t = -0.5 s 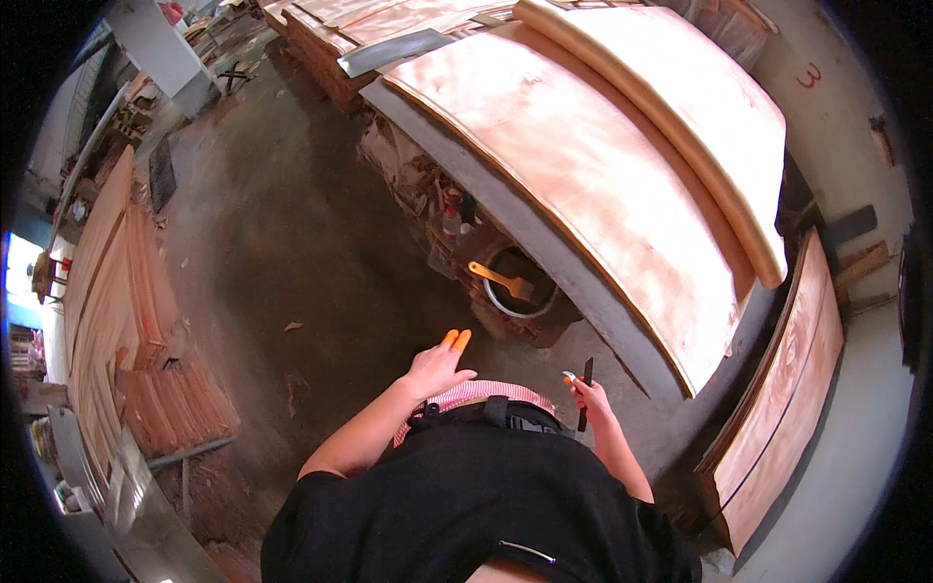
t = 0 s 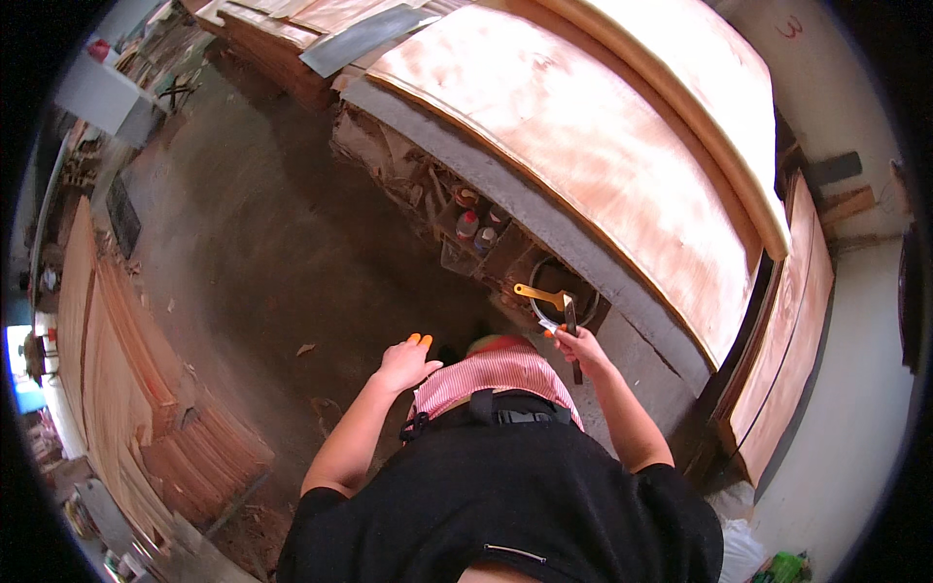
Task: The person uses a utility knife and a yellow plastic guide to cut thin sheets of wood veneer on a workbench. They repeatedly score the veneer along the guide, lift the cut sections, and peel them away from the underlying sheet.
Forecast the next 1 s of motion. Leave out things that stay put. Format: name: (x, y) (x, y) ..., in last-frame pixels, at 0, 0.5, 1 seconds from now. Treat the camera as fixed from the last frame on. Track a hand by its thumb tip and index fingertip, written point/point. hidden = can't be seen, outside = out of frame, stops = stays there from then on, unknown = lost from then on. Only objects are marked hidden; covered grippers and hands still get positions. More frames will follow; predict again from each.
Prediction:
black utility knife: (573, 343) (536, 160) (533, 141)
small white tape strip: (548, 325) (513, 157) (511, 136)
left hand: (439, 364)/(425, 339) (406, 289)/(399, 268) (501, 162)/(500, 136)
right hand: (558, 331)/(554, 335) (524, 159)/(518, 170) (518, 142)/(517, 152)

